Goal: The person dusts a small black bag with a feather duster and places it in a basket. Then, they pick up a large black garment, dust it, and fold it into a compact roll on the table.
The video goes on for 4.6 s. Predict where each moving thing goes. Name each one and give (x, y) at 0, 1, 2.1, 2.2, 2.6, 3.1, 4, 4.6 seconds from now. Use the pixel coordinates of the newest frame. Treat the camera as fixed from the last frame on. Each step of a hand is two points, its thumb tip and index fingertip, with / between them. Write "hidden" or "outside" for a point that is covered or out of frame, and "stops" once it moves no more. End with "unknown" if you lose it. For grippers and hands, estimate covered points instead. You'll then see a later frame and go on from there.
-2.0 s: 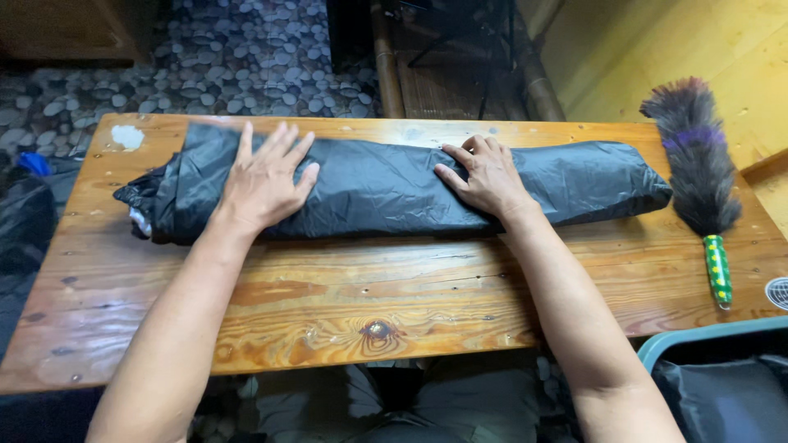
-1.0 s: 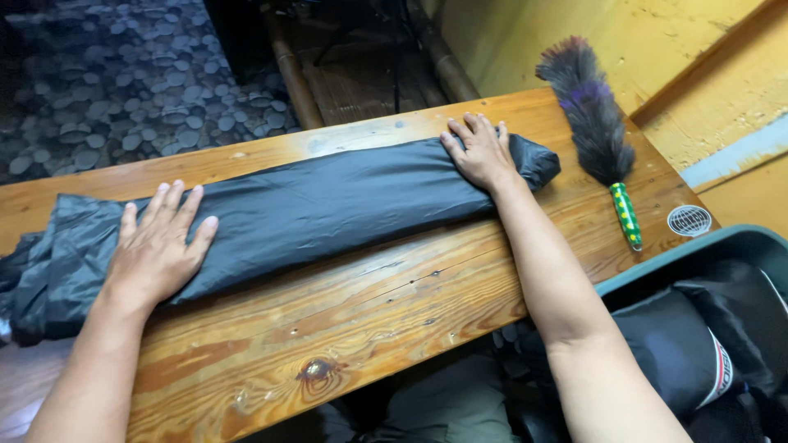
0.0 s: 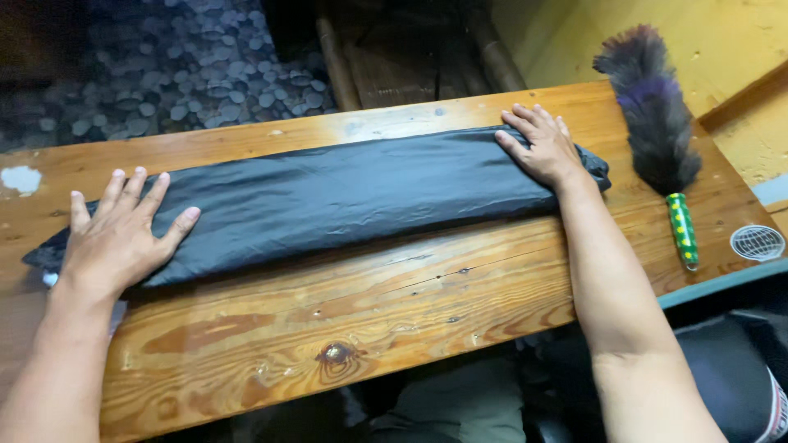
large black fabric cover: (345, 197) (329, 195) (327, 199) (326, 198) (340, 198) (340, 197) (337, 204) (329, 213)
left hand: (196, 215)/(164, 179) (175, 210)/(158, 184) (178, 209)/(160, 178) (176, 212)/(158, 180) (177, 211)/(158, 182) (175, 213)/(158, 184) (166, 224)/(136, 183) (128, 231)/(125, 212)
right hand: (499, 137)/(502, 116) (451, 127)/(450, 101) (390, 181)/(390, 145) (416, 176)/(417, 141) (491, 148)/(497, 120) (509, 143)/(524, 118) (577, 128)/(595, 106) (655, 191)/(641, 194)

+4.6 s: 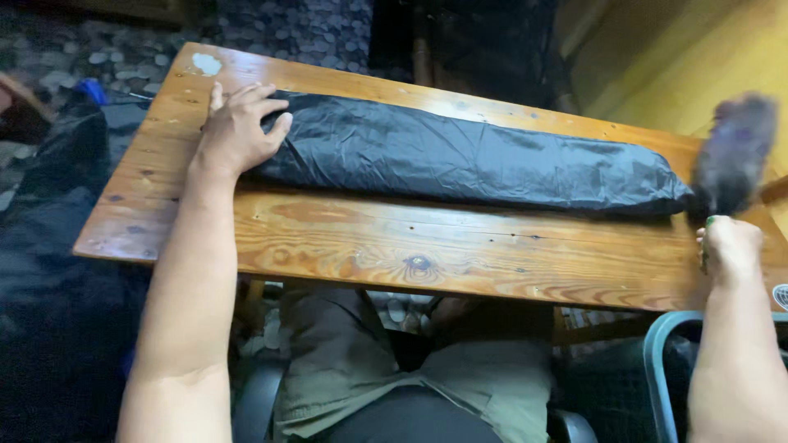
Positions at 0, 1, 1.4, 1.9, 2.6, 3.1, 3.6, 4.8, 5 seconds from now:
large black fabric cover: (437, 158) (443, 153) (466, 157) (454, 154) (456, 151) (450, 147) (451, 150) (418, 167) (413, 164)
feather duster with green handle: (726, 178) (555, 211) (417, 229) (623, 227) (381, 221) (722, 190) (734, 189) stops
left hand: (289, 118)/(288, 106) (287, 116)/(295, 111) (286, 119)/(292, 114) (284, 121)/(291, 115) (286, 121)/(291, 113) (288, 122)/(294, 113) (285, 126)/(290, 115) (543, 163)/(515, 146) (602, 170)/(571, 152)
right hand: (712, 229)/(697, 231) (524, 265)/(527, 241) (455, 317)/(454, 271) (587, 281)/(608, 255) (427, 315)/(417, 265) (701, 230)/(716, 218) (681, 171)/(708, 148) (639, 184)/(647, 185) (641, 187)/(647, 189)

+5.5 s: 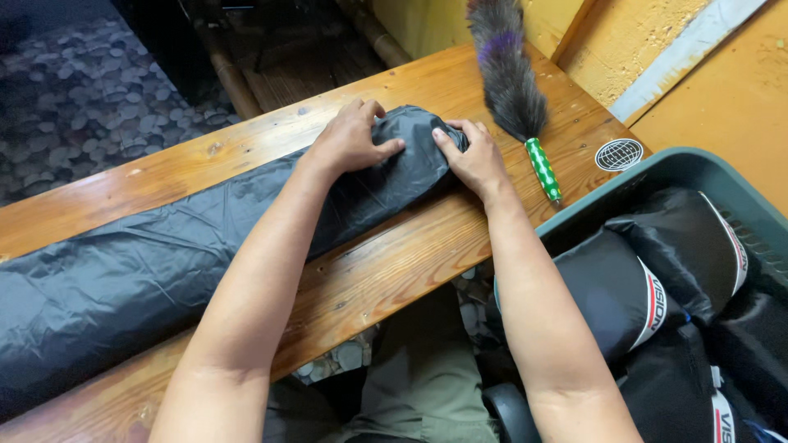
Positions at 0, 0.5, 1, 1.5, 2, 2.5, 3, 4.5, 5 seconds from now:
large black fabric cover: (215, 252) (204, 248) (203, 240) (201, 240) (204, 242) (201, 248) (206, 248) (208, 248) (213, 246)
left hand: (402, 146)/(381, 118) (391, 154)/(396, 129) (389, 181)/(392, 160) (389, 149)/(379, 148) (398, 129)/(383, 141) (396, 131)/(381, 134) (419, 114)/(395, 125) (417, 149)/(413, 147) (410, 134)/(409, 125)
right hand: (435, 133)/(445, 123) (444, 166)/(437, 107) (462, 186)/(455, 166) (464, 175)/(462, 159) (452, 147)/(458, 152) (432, 139)/(449, 137) (428, 128)/(445, 133) (390, 147)/(402, 115) (392, 154)/(415, 127)

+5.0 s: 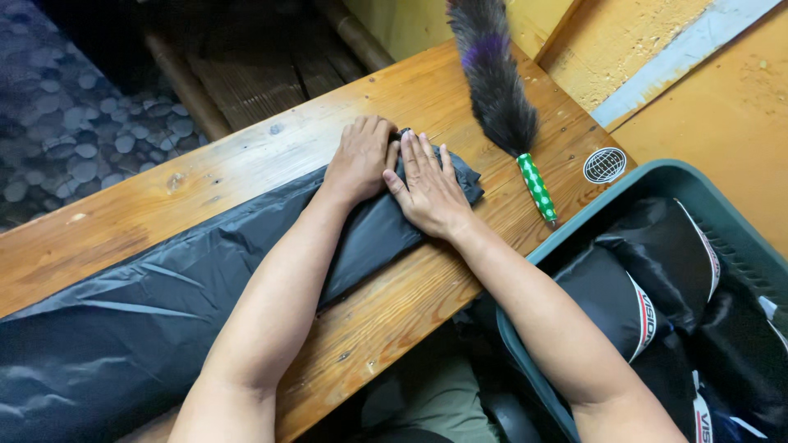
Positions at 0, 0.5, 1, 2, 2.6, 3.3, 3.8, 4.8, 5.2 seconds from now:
large black fabric cover: (185, 292) (181, 294) (180, 310) (211, 299) (191, 322) (179, 332) (165, 343) (77, 428) (109, 389)
left hand: (397, 146)/(394, 135) (380, 135)/(375, 127) (201, 288)/(168, 245) outside outside (19, 437)/outside outside outside outside
right hand: (383, 176)/(403, 140) (387, 175)/(399, 142) (389, 174)/(402, 141) (381, 156)/(389, 104) (28, 421)/(6, 366) (29, 418)/(11, 361) outside outside outside

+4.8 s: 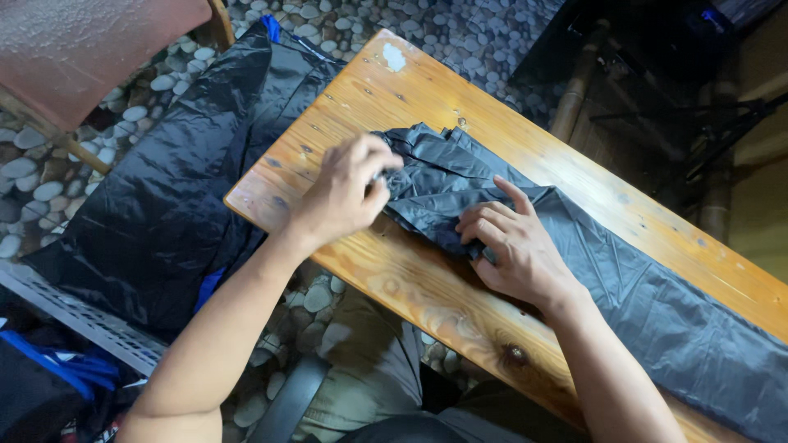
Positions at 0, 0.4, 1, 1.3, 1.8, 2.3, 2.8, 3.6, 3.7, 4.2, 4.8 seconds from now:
large black fabric cover: (597, 277) (604, 275) (605, 274) (605, 274) (606, 274) (607, 274) (601, 271) (575, 268) (575, 267) (574, 269) (567, 261)
left hand: (377, 181)/(399, 171) (418, 157)/(407, 132) (439, 132)/(425, 134) (446, 136)/(435, 133) (416, 129)/(405, 112) (440, 168)/(419, 160) (475, 193)/(483, 156) (477, 186)/(467, 162) (481, 182)/(467, 160) (475, 168)/(469, 151) (465, 156)/(473, 134)
right hand: (474, 254)/(468, 243) (462, 240)/(459, 232) (449, 236)/(463, 223) (448, 234)/(463, 222) (460, 235)/(462, 225) (469, 152)/(486, 123) (486, 214)/(500, 178) (703, 312)/(721, 295) (733, 328)/(745, 317) (764, 334)/(780, 341) (751, 321)/(761, 332)

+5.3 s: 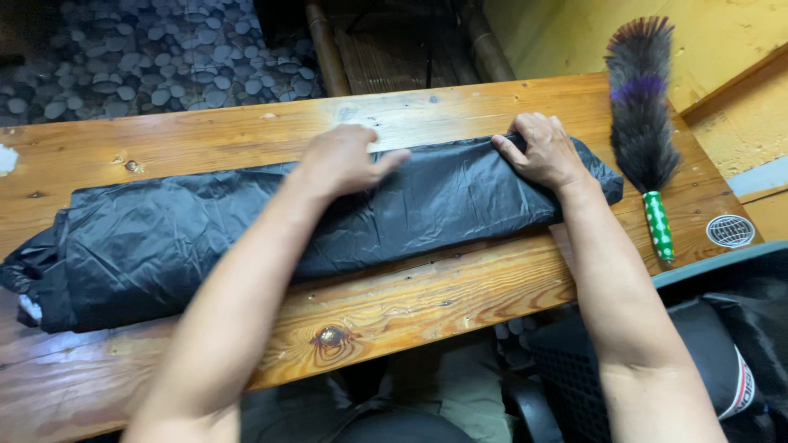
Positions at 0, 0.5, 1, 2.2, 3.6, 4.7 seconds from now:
large black fabric cover: (330, 219) (330, 219) (330, 221) (334, 219) (348, 234) (339, 250)
feather duster with green handle: (644, 138) (644, 138) (644, 138) (644, 138) (644, 138) (627, 135)
left hand: (403, 152)/(372, 148) (437, 159)/(400, 155) (433, 152)/(399, 156) (436, 152)/(419, 137) (280, 301)/(291, 300) (333, 341)/(321, 269)
right hand: (495, 141)/(514, 138) (499, 134)/(517, 140) (505, 131)/(527, 145) (529, 164)/(534, 131) (626, 296)/(630, 252) (626, 203)/(644, 187)

